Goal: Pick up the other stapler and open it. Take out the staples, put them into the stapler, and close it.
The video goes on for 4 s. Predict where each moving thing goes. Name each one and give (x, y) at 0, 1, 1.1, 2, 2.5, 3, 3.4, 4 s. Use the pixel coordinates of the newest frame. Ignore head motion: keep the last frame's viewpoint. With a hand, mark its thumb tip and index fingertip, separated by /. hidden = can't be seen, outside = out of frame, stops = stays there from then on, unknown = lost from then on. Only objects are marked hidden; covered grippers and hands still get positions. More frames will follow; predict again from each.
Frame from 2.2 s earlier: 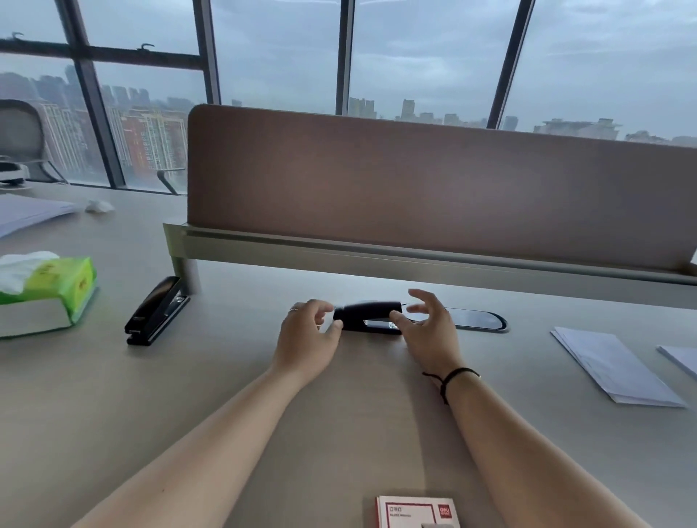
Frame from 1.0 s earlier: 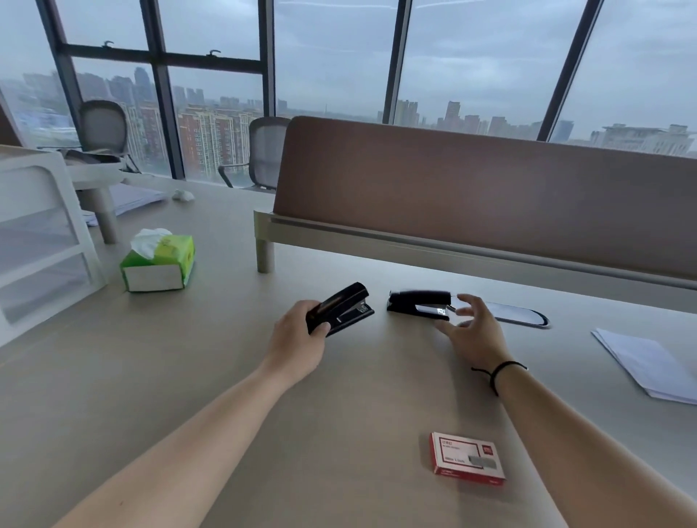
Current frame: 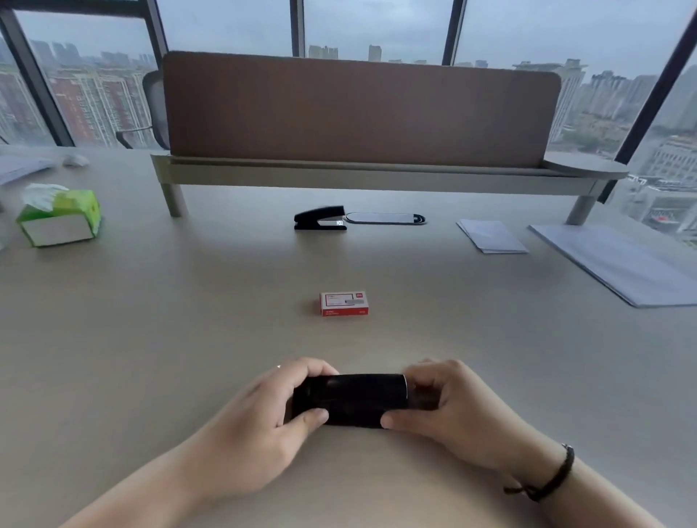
black stapler: (353, 400) (344, 405) (339, 405) (307, 381) stops
left hand: (326, 405)/(341, 384) (342, 368)/(336, 344) (309, 354)/(307, 336) (239, 405)/(245, 367) (311, 318)/(310, 289) (330, 312)/(329, 283) (327, 322)/(328, 296) (318, 309)/(318, 302)
right hand: (383, 423)/(397, 411) (386, 427)/(381, 402) (382, 425)/(380, 398) (387, 396)/(388, 385) (351, 311)/(362, 278) (344, 312)/(355, 263) (347, 320)/(343, 288) (356, 321)/(352, 292)

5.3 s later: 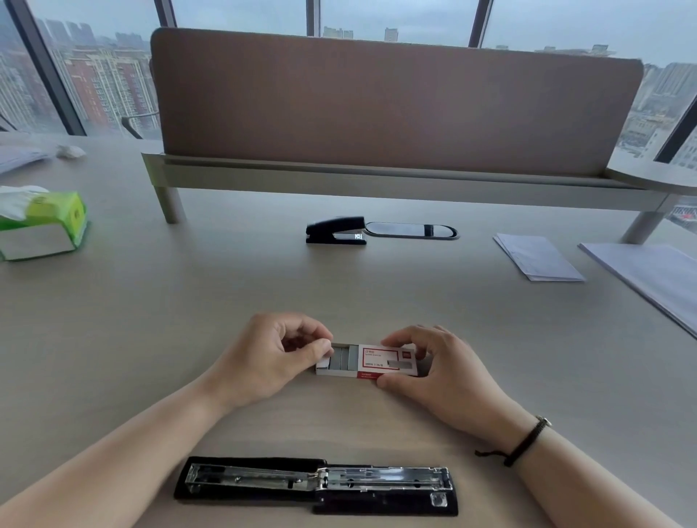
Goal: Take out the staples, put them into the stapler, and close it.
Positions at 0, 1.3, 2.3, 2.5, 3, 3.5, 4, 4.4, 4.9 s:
black stapler: (318, 486) (318, 486) (367, 483) (367, 482) (368, 482) (368, 480) (374, 466) (357, 457) (362, 459)
strip of staples: (338, 357) (353, 354) (436, 479) (437, 481) (434, 481) (434, 479) hidden hidden hidden
left hand: (328, 345)/(332, 344) (350, 340)/(363, 336) (399, 511)/(388, 476) (399, 504)/(388, 476) (402, 503)/(390, 476) (399, 499)/(386, 476) (398, 478)/(388, 456) (350, 496)/(359, 455) (312, 487)/(335, 442)
right hand: (379, 379)/(381, 346) (351, 360)/(354, 348) (439, 492)/(434, 488) (439, 493)/(434, 489) (438, 506)/(427, 478) (435, 503)/(432, 488) (402, 494)/(400, 453) (412, 501)/(427, 461) (405, 501)/(423, 463)

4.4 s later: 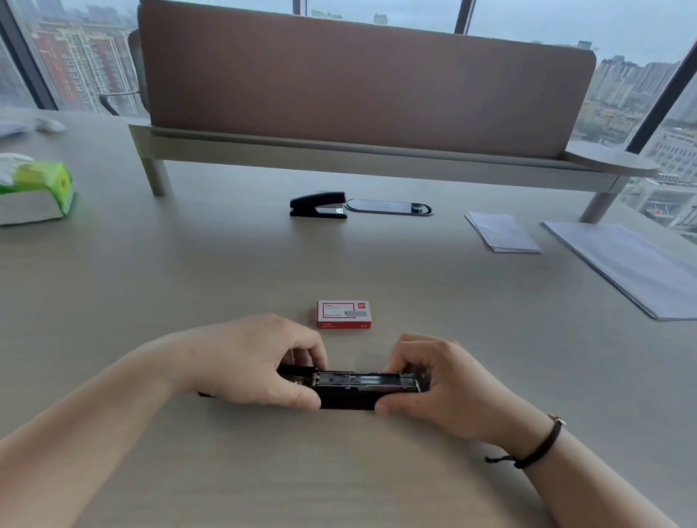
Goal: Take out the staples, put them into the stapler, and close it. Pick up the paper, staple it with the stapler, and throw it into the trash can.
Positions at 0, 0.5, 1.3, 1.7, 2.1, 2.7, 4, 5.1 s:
black stapler: (332, 388) (336, 388) (363, 370) (358, 375) stops
small white sheet of paper: (502, 232) (502, 232) (502, 232) (502, 232) (502, 232) (502, 232) (490, 225) (371, 261)
left hand: (323, 406)/(332, 378) (291, 392)/(311, 363) (370, 401)/(365, 367) (363, 397)/(358, 369) (363, 395)/(361, 365) (347, 311)/(344, 327) (362, 257)/(357, 274) (347, 262)/(357, 262)
right hand: (375, 410)/(389, 384) (369, 412)/(386, 387) (376, 404)/(384, 358) (383, 382)/(390, 369) (385, 383)/(388, 370) (394, 360)/(385, 349) (501, 251)/(492, 254) (374, 295)/(373, 302)

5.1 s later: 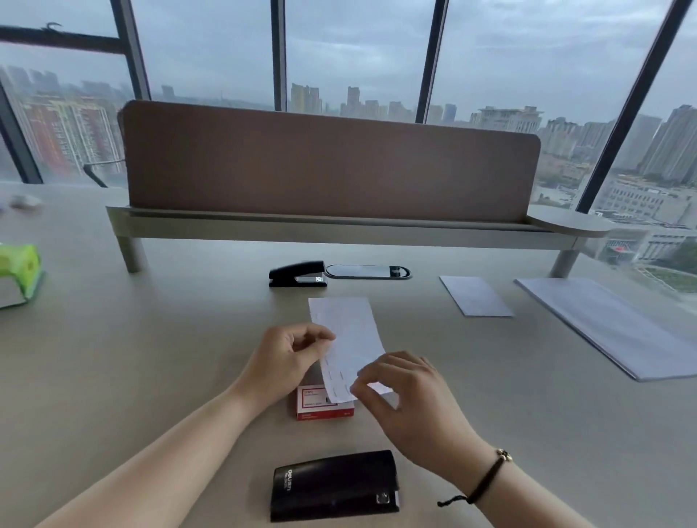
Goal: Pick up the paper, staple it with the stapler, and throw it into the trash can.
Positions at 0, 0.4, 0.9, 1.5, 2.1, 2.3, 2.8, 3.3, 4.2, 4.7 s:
black stapler: (334, 486) (334, 486) (334, 486) (334, 486) (341, 498) (344, 502) (344, 500) (342, 495) stops
small white sheet of paper: (350, 346) (395, 349) (437, 477) (484, 506) (449, 510) (449, 513) (452, 514) (447, 506) stops
left hand: (326, 343)/(337, 342) (354, 344)/(362, 334) (376, 418)/(382, 406) (407, 410)/(397, 420) (422, 427)/(393, 428) (428, 434)/(400, 434) (427, 432)/(398, 431) (422, 422)/(396, 423) (424, 429)/(400, 431) (421, 430)/(399, 430)
right hand: (355, 384)/(354, 389) (416, 362)/(418, 337) (428, 397)/(413, 396) (451, 433)/(441, 437) (418, 432)/(418, 441) (416, 432)/(423, 444) stops

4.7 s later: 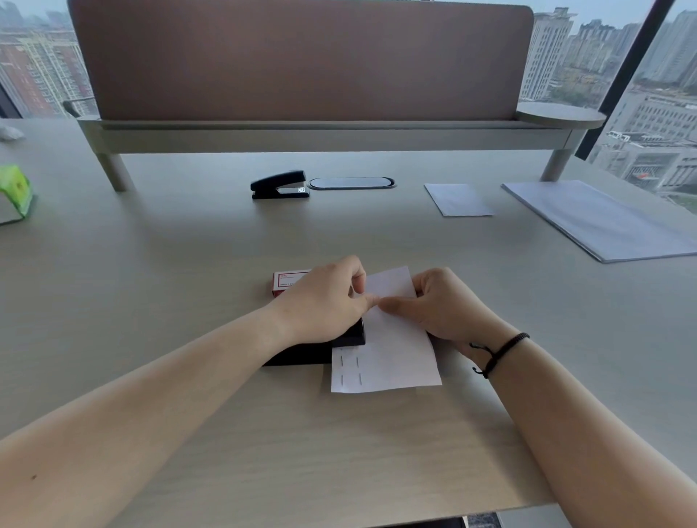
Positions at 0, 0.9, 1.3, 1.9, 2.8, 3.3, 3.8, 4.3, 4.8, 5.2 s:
black stapler: (314, 349) (315, 353) (321, 356) (291, 348) stops
small white sheet of paper: (388, 334) (389, 339) (388, 341) (383, 335) (362, 260) (343, 266) (324, 255) (324, 255) (416, 264) (627, 387)
left hand: (380, 294)/(358, 292) (379, 295)/(360, 300) (376, 289)/(362, 293) (357, 262)/(342, 271) (310, 267)/(317, 245) (303, 252)/(305, 263) (285, 241)/(296, 254) (278, 234)/(301, 243) (368, 269)/(392, 254) (667, 392)/(653, 372)
right hand: (381, 300)/(387, 313) (382, 301)/(387, 313) (379, 298)/(383, 308) (386, 305)/(397, 321) (362, 224)/(351, 225) (355, 228)/(353, 207) (334, 238)/(329, 267) (344, 236)/(333, 263) (481, 264)/(468, 262) outside

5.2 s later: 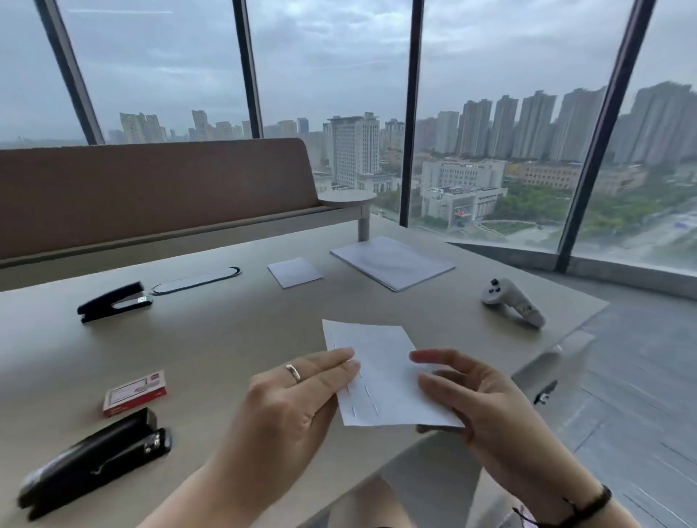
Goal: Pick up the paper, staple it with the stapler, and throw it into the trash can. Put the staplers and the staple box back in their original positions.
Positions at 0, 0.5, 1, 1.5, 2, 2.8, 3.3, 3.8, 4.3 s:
black stapler: (96, 462) (96, 462) (96, 462) (96, 462) (96, 462) (96, 462) (142, 442) (119, 441) (126, 374)
red and white staple box: (135, 393) (135, 393) (135, 393) (135, 393) (135, 393) (135, 393) (135, 393) (125, 394) (170, 340)
small white sheet of paper: (386, 376) (610, 480) outside outside outside hidden hidden hidden hidden
left hand: (343, 370)/(355, 361) (604, 484)/(612, 477) outside (565, 525)/(565, 518) (570, 475)/(578, 475) (306, 370)/(312, 369) (81, 477)/(91, 449) (42, 471)/(56, 439) (66, 375)/(80, 353)
right hand: (413, 385)/(404, 365) (661, 514)/(660, 498) outside outside (603, 521)/(602, 517) (340, 416)/(334, 398) (120, 447)/(118, 426) (148, 387)/(138, 374) (174, 346)/(170, 339)

